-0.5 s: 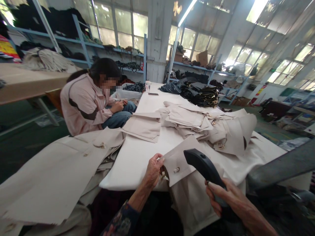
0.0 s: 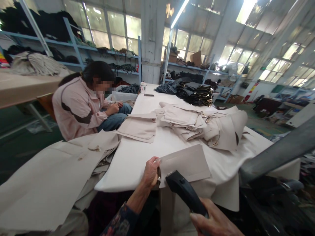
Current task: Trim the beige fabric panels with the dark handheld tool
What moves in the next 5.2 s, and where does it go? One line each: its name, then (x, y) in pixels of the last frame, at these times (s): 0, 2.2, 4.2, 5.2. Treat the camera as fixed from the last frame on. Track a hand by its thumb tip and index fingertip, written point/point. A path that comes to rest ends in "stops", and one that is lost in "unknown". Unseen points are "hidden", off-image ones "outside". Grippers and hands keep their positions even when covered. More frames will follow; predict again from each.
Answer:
beige fabric panel with pocket and zipper: (186, 180) (172, 153) (171, 149) (173, 147)
left hand: (164, 159)/(160, 161) (175, 180)/(178, 172) (152, 148)/(149, 152) (153, 147)/(151, 150)

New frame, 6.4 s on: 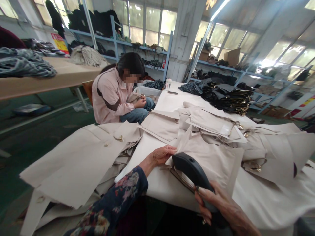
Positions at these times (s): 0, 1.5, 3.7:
dark handheld thread trimmer: (194, 172) (202, 180) outside
beige fabric panel with pocket and zipper: (211, 159) (216, 163) outside
left hand: (178, 155)/(176, 154) (180, 156)/(180, 157) (232, 200)/(232, 212)
right hand: (197, 184)/(196, 191) (204, 198)/(207, 212) unknown

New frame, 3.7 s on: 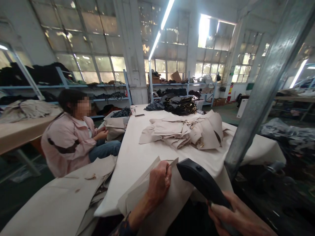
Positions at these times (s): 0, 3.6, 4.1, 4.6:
dark handheld thread trimmer: (203, 181) (153, 175) (150, 182) (159, 179)
beige fabric panel with pocket and zipper: (165, 200) (147, 165) (146, 167) (145, 167)
left hand: (169, 167)/(170, 173) (137, 174)/(143, 165) (129, 172)/(134, 166) (122, 172)/(125, 168)
right hand: (208, 202)/(212, 217) (151, 183)/(160, 193) (150, 192)/(159, 202) unknown

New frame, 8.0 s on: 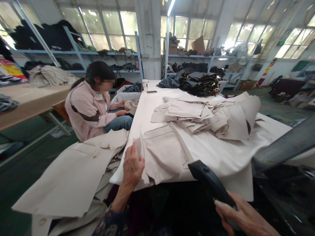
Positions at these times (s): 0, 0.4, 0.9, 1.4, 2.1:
dark handheld thread trimmer: (211, 182) (214, 179) (198, 167) (204, 159) (193, 146)
beige fabric panel with pocket and zipper: (161, 154) (157, 155) (154, 157) (154, 158) (155, 155)
left hand: (143, 156)/(141, 142) (180, 167)/(185, 160) (175, 170)/(179, 160) (174, 169)/(178, 159) (177, 168)/(178, 159)
right hand: (214, 199)/(221, 215) (216, 195)/(225, 211) (198, 178)/(205, 191) (203, 169)/(210, 183) (190, 154)/(197, 165)

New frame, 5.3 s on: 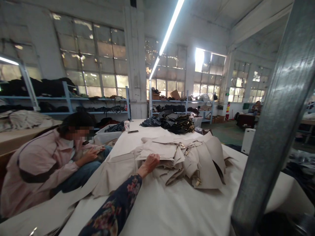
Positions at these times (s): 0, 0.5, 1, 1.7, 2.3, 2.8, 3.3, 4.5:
beige fabric panel with pocket and gold clasp: (158, 151) (125, 235) outside outside (122, 235) outside outside outside
left hand: (158, 162)/(158, 159) outside outside outside outside (144, 194)/(145, 199) (128, 219)/(140, 217) outside

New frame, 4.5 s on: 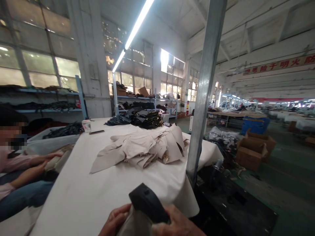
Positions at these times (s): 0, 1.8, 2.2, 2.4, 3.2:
dark handheld thread trimmer: (150, 205) (162, 215) (139, 203) (135, 200) (148, 187)
beige fabric panel with pocket and gold clasp: (135, 224) (116, 203) (111, 199) (111, 197) (113, 200)
left hand: (133, 210)/(139, 204) (118, 198)/(123, 193) (118, 197)/(123, 194) stops
right hand: (157, 226)/(158, 219) (163, 233)/outside (135, 214)/(144, 224) (132, 212)/(141, 219) (146, 199)/(154, 210)

